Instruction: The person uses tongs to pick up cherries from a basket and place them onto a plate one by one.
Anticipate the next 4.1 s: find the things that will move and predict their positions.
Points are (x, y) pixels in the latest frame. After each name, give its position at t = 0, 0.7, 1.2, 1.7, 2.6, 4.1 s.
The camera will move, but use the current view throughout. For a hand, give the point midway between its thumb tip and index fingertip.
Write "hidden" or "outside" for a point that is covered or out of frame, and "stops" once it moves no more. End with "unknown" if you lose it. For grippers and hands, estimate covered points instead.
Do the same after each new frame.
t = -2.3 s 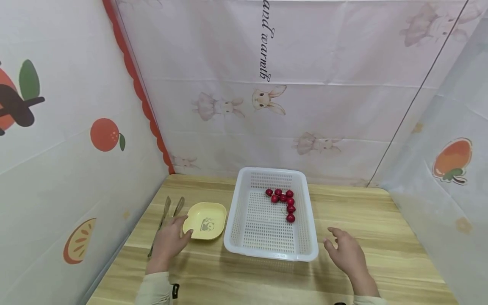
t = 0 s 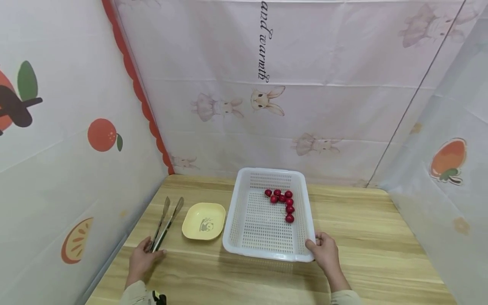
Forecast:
metal tongs: (165, 225) (165, 224) (163, 222) (164, 221) (166, 216) (198, 200)
left hand: (154, 243) (153, 246) (152, 235) (154, 230) (157, 225) (186, 208)

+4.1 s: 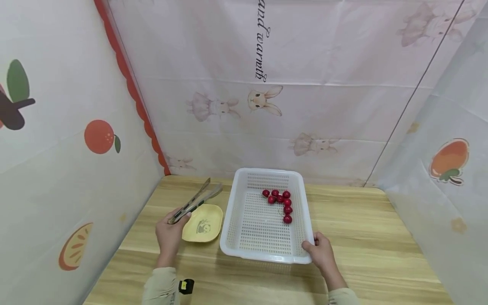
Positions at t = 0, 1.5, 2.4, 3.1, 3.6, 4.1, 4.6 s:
metal tongs: (194, 202) (228, 189) (244, 187) (253, 188) (257, 189) (260, 190) (256, 184)
left hand: (183, 210) (218, 194) (236, 189) (244, 190) (246, 190) (249, 191) (247, 188)

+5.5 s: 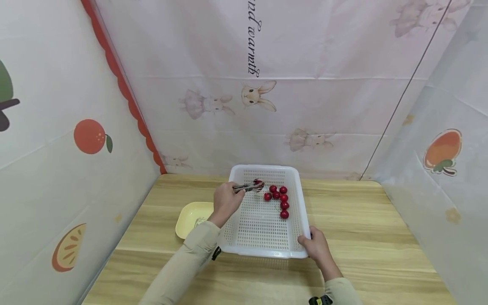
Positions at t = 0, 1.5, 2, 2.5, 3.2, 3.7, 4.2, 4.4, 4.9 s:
metal tongs: (246, 186) (212, 196) (196, 203) (192, 210) (189, 217) (190, 216) (192, 211) (191, 209) (195, 202)
red cherry: (258, 184) (231, 184) (217, 189) (210, 197) (204, 207) (204, 210) (205, 214) stops
left hand: (239, 189) (202, 201) (186, 208) (182, 216) (179, 222) (180, 221) (181, 217) (181, 214) (184, 209)

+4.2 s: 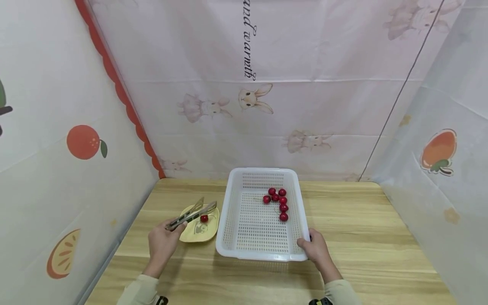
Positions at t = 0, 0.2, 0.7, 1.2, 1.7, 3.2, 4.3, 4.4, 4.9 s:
metal tongs: (191, 215) (190, 213) (193, 205) (208, 201) (218, 198) (241, 192) (254, 198) stops
left hand: (180, 221) (180, 218) (182, 213) (195, 208) (207, 206) (233, 194) (244, 200) stops

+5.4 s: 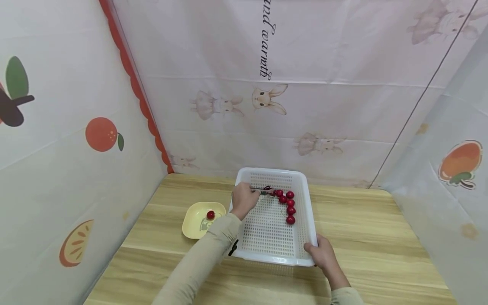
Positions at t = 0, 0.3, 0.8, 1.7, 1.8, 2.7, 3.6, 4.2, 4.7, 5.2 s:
metal tongs: (261, 191) (262, 192) (259, 198) (242, 201) (238, 201) (216, 202) (192, 205) (180, 213) stops
red cherry: (269, 190) (271, 191) (271, 196) (259, 197) (255, 196) (238, 193) (216, 192) (202, 201) (200, 206) (201, 207)
left hand: (250, 194) (250, 194) (249, 198) (231, 203) (228, 203) (205, 205) (181, 209) (169, 217) (170, 221) (173, 220)

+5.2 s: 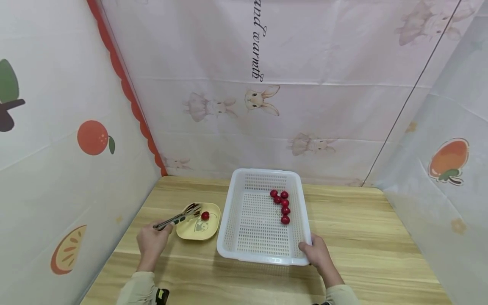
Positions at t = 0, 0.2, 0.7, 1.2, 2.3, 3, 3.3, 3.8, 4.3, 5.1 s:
metal tongs: (177, 218) (177, 217) (181, 212) (188, 204) (217, 191) (237, 187) (242, 187) (250, 186) (257, 190) (268, 196)
left hand: (167, 224) (168, 222) (168, 218) (176, 209) (205, 197) (226, 191) (230, 191) (243, 190) (249, 189) (259, 197)

